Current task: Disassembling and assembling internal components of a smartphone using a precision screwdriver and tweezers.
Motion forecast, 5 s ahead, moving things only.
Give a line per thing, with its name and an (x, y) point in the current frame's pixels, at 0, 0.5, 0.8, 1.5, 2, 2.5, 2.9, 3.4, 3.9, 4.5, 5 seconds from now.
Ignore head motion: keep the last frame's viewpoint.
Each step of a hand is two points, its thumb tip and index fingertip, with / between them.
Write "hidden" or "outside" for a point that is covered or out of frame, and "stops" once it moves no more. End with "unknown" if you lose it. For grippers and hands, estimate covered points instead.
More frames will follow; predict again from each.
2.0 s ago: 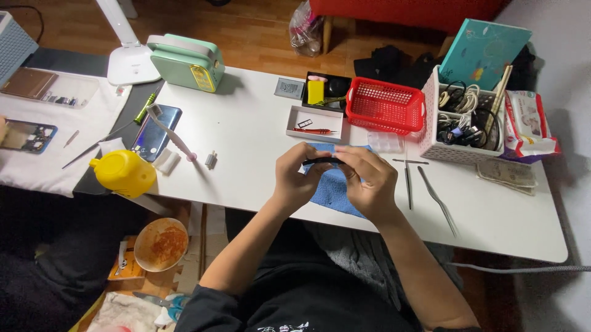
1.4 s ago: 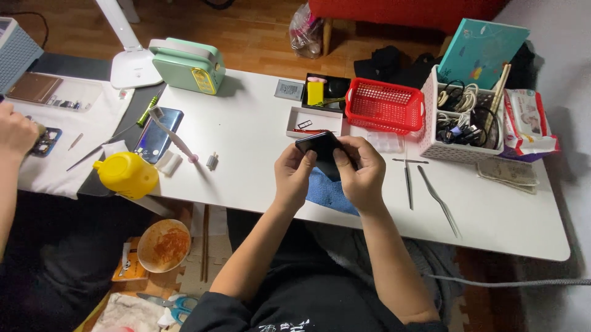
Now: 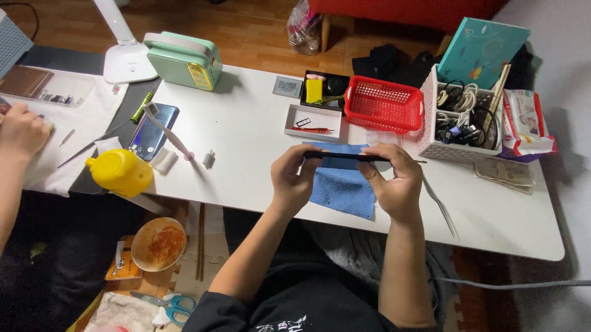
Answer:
dark navy smartphone: (346, 157) (366, 160) (337, 179) (335, 176) (351, 175) (346, 181) (343, 177) stops
small black SIM tray: (303, 122) (303, 122) (303, 122) (334, 149) (358, 170) (389, 164) (396, 167) (372, 168) (369, 170) stops
left hand: (317, 155)/(318, 148) (328, 230)/(327, 207) (307, 181)/(313, 175) (298, 120)/(298, 119) (348, 172)/(349, 151) (344, 179)/(340, 171) (330, 175)/(322, 165) stops
right hand: (357, 160)/(366, 151) (383, 161)/(391, 160) (345, 175)/(347, 175) (348, 173)/(349, 168) (352, 175)/(360, 152) (386, 171)/(399, 158) (392, 166)/(398, 160) (366, 166)/(372, 162) (367, 166)/(366, 171) stops

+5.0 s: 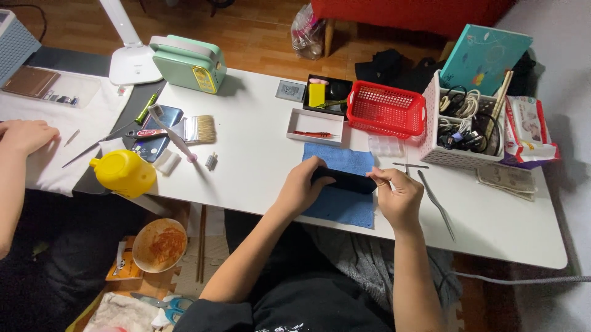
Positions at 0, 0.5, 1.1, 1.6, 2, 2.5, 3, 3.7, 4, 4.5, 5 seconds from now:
dark navy smartphone: (345, 181) (345, 181) (347, 182) (347, 179) (347, 179) (345, 179) (342, 179) (314, 161) (247, 144) (238, 130) (222, 122)
small black SIM tray: (370, 174) (370, 174) (390, 169) (383, 174) (376, 174) hidden hidden hidden hidden hidden hidden
left hand: (333, 178)/(325, 170) (333, 178)/(325, 170) (332, 177)/(325, 171) (333, 177)/(325, 170) (333, 177)/(326, 169) (333, 176)/(326, 169) (332, 176)/(325, 170) (302, 166)/(296, 158) (248, 156)/(253, 148) (263, 161)/(248, 137) (263, 147)/(231, 127)
right hand: (371, 169)/(371, 177) (368, 169)/(371, 176) (402, 165)/(403, 163) (386, 164)/(384, 170) (372, 168)/(377, 175) (360, 171)/(371, 176) (365, 179)/(362, 165) (359, 188)/(356, 172) (353, 188)/(349, 182) stops

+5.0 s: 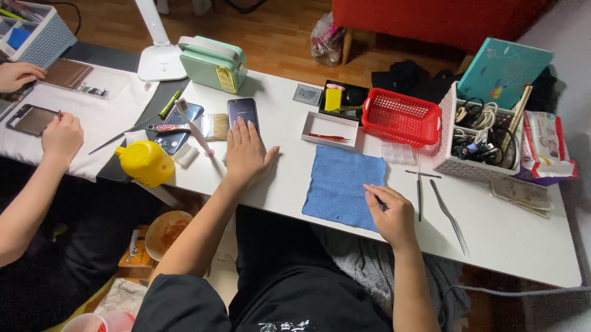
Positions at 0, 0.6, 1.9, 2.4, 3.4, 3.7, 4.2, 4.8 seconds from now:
glossy blue smartphone: (178, 126) (178, 126) (184, 120) (182, 104) (76, 77) (167, 130) (163, 107) (206, 127)
left hand: (279, 147)/(250, 125) (197, 172)/(199, 187) (201, 113)/(167, 112) (188, 101)/(173, 93) (5, 76)/outside (162, 125)/(122, 106) (156, 73)/(142, 60) (243, 120)/(222, 99)

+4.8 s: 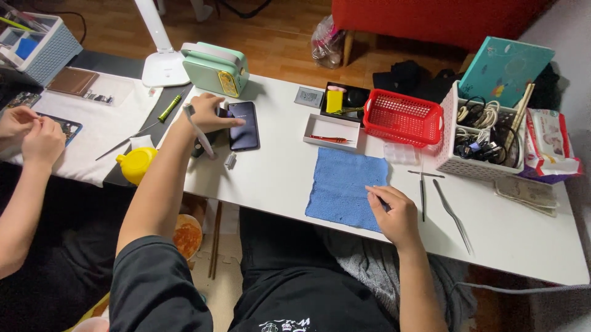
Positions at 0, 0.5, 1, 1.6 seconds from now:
dark navy smartphone: (243, 126) (245, 132) (248, 143) (277, 124)
glossy blue smartphone: (209, 131) (201, 131) (194, 131) (194, 131)
left hand: (245, 123)/(224, 103) (254, 138)/(235, 101) (255, 151)/(241, 118) (282, 124)/(274, 107)

